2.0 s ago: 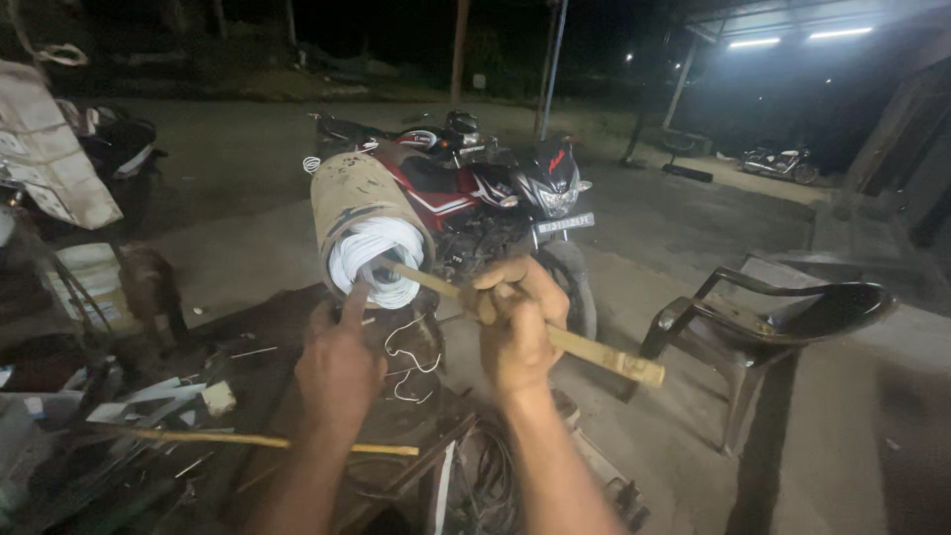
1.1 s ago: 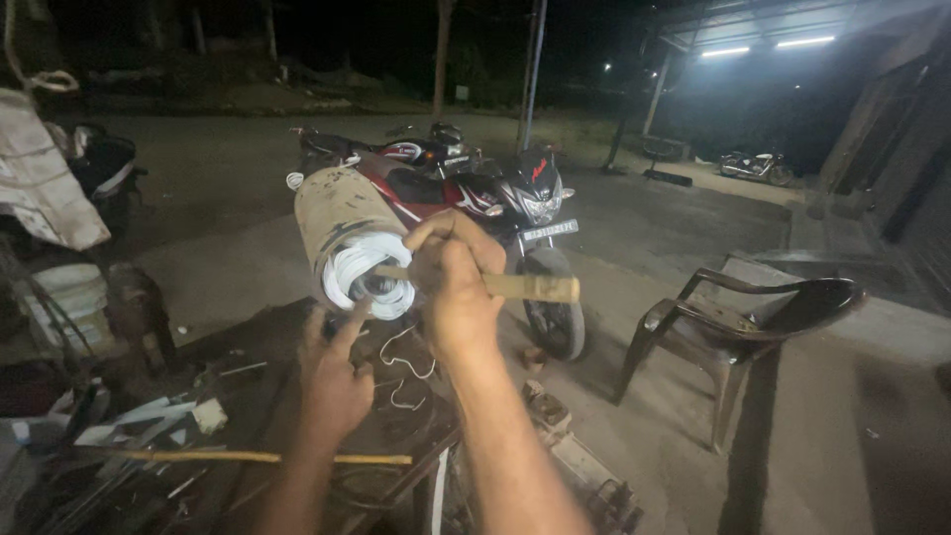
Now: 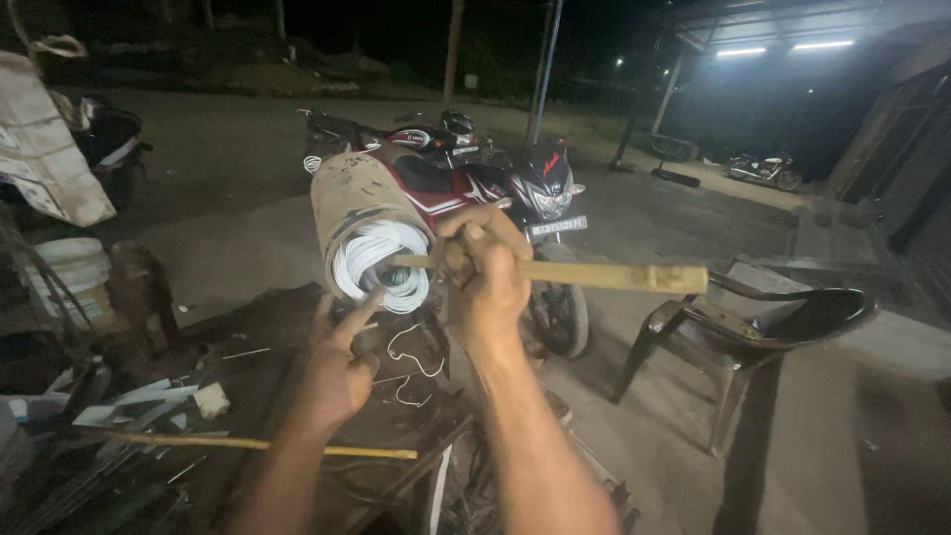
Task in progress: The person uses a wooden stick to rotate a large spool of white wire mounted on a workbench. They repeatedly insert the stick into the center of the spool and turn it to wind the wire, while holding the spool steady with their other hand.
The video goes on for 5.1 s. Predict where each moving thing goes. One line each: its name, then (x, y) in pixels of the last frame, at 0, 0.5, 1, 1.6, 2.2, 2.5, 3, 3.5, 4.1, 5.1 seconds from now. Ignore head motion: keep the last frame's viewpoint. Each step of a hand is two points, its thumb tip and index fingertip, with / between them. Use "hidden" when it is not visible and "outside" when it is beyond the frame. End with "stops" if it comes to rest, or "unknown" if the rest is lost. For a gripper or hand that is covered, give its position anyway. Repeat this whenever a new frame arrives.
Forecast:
flat wooden stick: (513, 269) (516, 223) (563, 337) (491, 258) (563, 325) (532, 303) (503, 291) (495, 298) (553, 338) (469, 278)
right hand: (479, 234)/(449, 238) (457, 190)/(426, 203) (539, 291)/(508, 279) (456, 225)/(430, 224) (511, 284)/(490, 275) (497, 267)/(487, 248) (472, 248)/(455, 235) (467, 252)/(458, 239) (515, 297)/(536, 254) (456, 241)/(440, 226)

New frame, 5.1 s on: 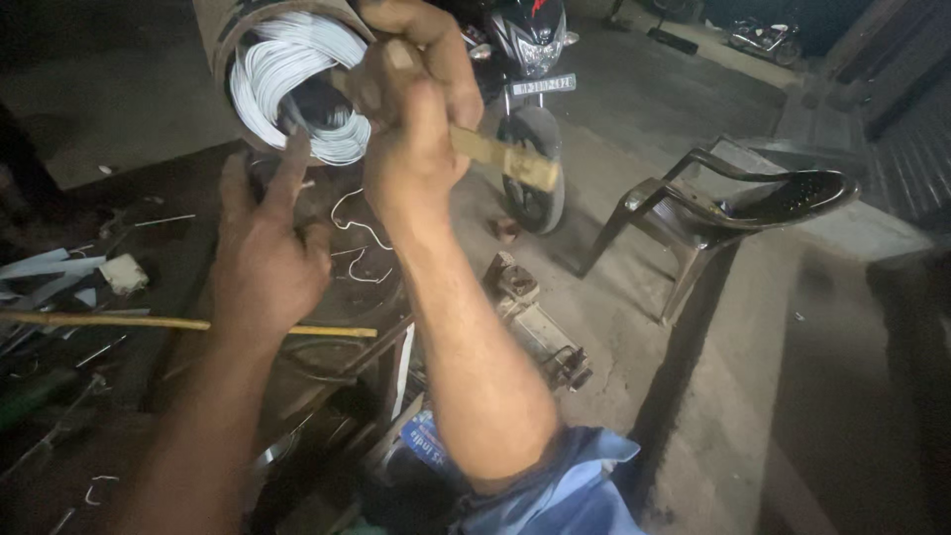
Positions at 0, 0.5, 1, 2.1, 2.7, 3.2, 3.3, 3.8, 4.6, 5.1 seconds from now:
flat wooden stick: (423, 123) (434, 93) (519, 230) (430, 84) (527, 208) (477, 103) (477, 93) (460, 137) (450, 122) (500, 202)
left hand: (318, 229)/(300, 132) (309, 232)/(282, 122) (316, 231)/(294, 130) (288, 230)/(272, 126) (291, 233)/(276, 135) (289, 238)/(289, 142) (290, 235)/(283, 139) (286, 233)/(273, 138) (294, 236)/(264, 131) (297, 238)/(282, 148)
right hand: (404, 59)/(379, 34) (443, 9)/(406, 38) (509, 159)/(509, 101) outside/(360, 17) (560, 144)/(515, 128) (470, 24)/(425, 13) (463, 8)/(417, 8) (449, 57)/(400, 50) (436, 42)/(391, 42) (514, 135)/(478, 126)

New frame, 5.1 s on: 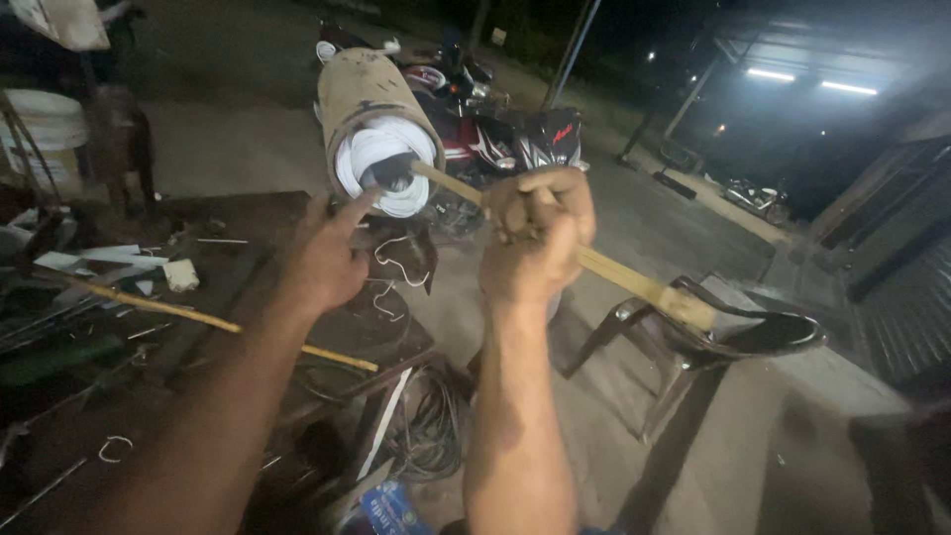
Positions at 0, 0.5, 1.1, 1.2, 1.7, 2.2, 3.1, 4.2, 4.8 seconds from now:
flat wooden stick: (535, 235) (478, 173) (518, 165) (519, 184) (491, 191) (471, 161) (490, 200) (535, 254) (473, 206)
left hand: (364, 255)/(374, 189) (361, 254)/(373, 179) (364, 247)/(376, 179) (363, 250)/(373, 182) (360, 250)/(367, 177) (358, 253)/(369, 177) (357, 254)/(366, 183) (353, 252)/(357, 174) (353, 254)/(358, 182)
right hand: (550, 197)/(530, 187) (468, 135)/(446, 137) (519, 121)/(495, 119) (520, 142)/(495, 141) (498, 157)/(471, 151) (459, 124)/(436, 124) (490, 168)/(470, 162) (560, 211)/(534, 203) (468, 170)/(452, 159)

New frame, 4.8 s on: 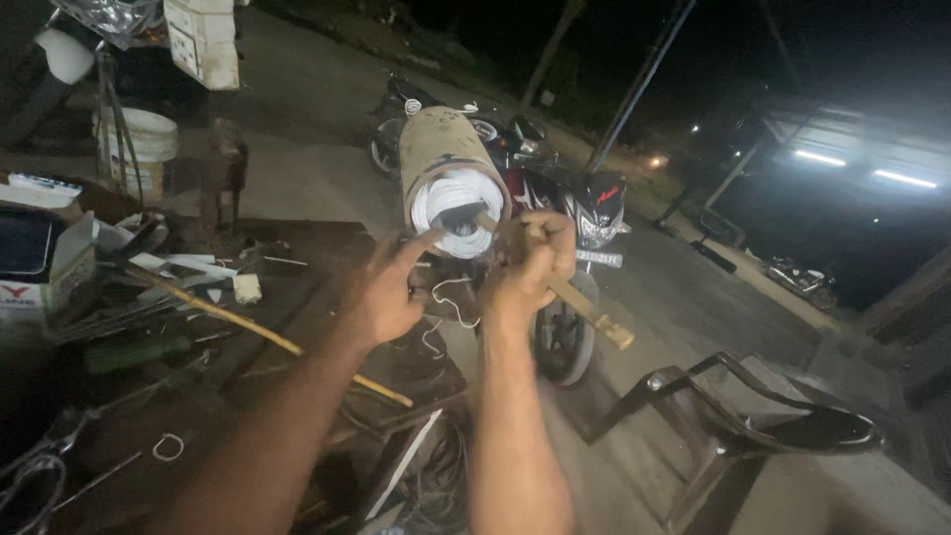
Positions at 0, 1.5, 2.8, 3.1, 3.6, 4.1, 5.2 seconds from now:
flat wooden stick: (539, 267) (593, 375) (580, 282) (587, 345) (530, 267) (550, 270) (576, 296)
left hand: (417, 295)/(433, 231) (418, 295)/(436, 229) (427, 299)/(441, 230) (425, 301)/(441, 232) (431, 294)/(409, 210) (430, 293)/(413, 214) (439, 221)/(402, 229)
right hand: (540, 235)/(525, 223) (618, 349)/(612, 330) (578, 245)/(572, 229) (591, 316)/(584, 293) (527, 230)/(523, 218) (546, 229)/(541, 212) (580, 263)/(573, 246)

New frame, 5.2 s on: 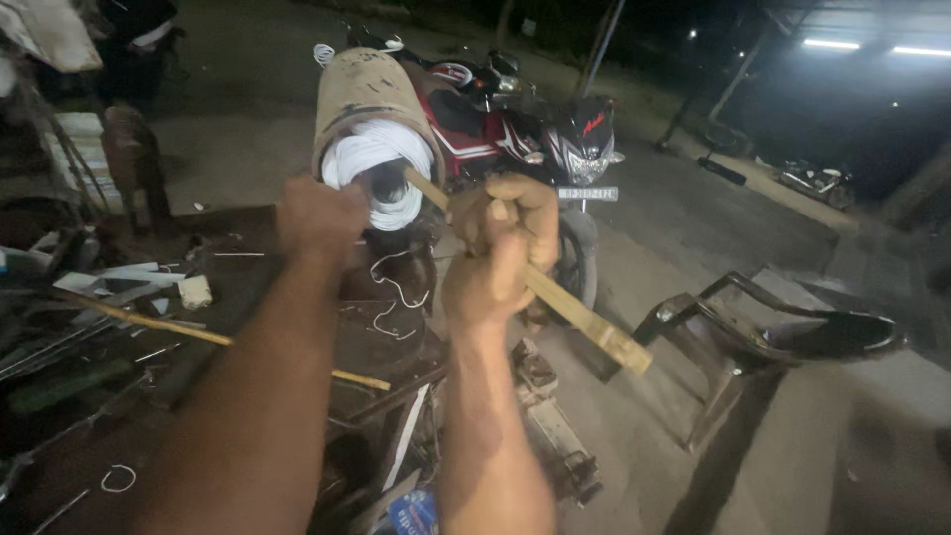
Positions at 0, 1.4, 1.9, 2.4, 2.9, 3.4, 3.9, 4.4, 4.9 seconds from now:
flat wooden stick: (505, 256) (512, 275) (492, 232) (502, 277) (511, 283) (495, 251) (456, 275) (432, 206) (559, 283)
left hand: (364, 184)/(327, 201) (365, 193)/(327, 197) (360, 198)/(335, 206) (368, 193)/(329, 198) (365, 193)/(326, 202) (364, 196)/(325, 205) (365, 192)/(324, 199) (363, 187)/(325, 179) (307, 262)/(281, 215)
right hand: (503, 213)/(494, 193) (510, 239)/(493, 220) (498, 196)/(472, 182) (547, 230)/(503, 223) (572, 250)/(512, 255) (525, 195)/(472, 219) (476, 223)/(428, 237) (420, 151)/(396, 184) (604, 250)/(548, 239)

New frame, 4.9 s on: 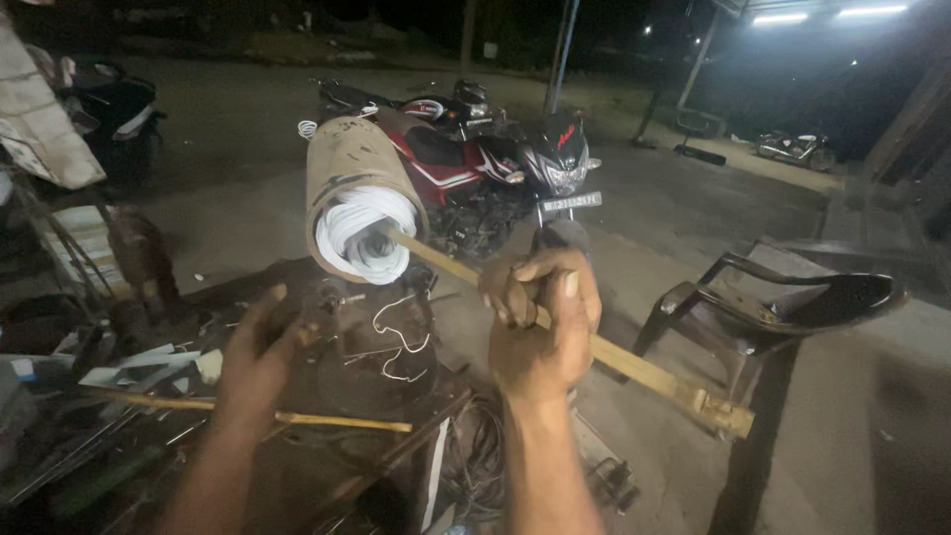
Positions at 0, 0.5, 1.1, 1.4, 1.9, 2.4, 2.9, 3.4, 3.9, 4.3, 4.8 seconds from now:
flat wooden stick: (542, 317) (536, 276) (508, 161) (621, 240) (554, 159) (541, 105) (713, 261) (620, 475) (575, 506) (564, 501) (559, 500)
left hand: (311, 327)/(279, 286) (334, 274)/(294, 251) (359, 252)/(324, 261) (348, 265)/(313, 253) (368, 208)/(383, 186) (422, 210)/(420, 205) (319, 219)/(300, 166) (352, 330)/(278, 269) (360, 241)/(311, 172) (380, 212)/(394, 170) (315, 215)/(286, 155)
right hand: (576, 281)/(526, 277) (562, 222)/(505, 236) (506, 92)/(472, 139) (663, 187)/(609, 179) (587, 91)/(529, 119) (540, 43)/(516, 46) (767, 206)/(739, 205) (631, 428)/(609, 434) (571, 461)/(561, 469) (552, 462)/(544, 472) (564, 455)/(546, 467)

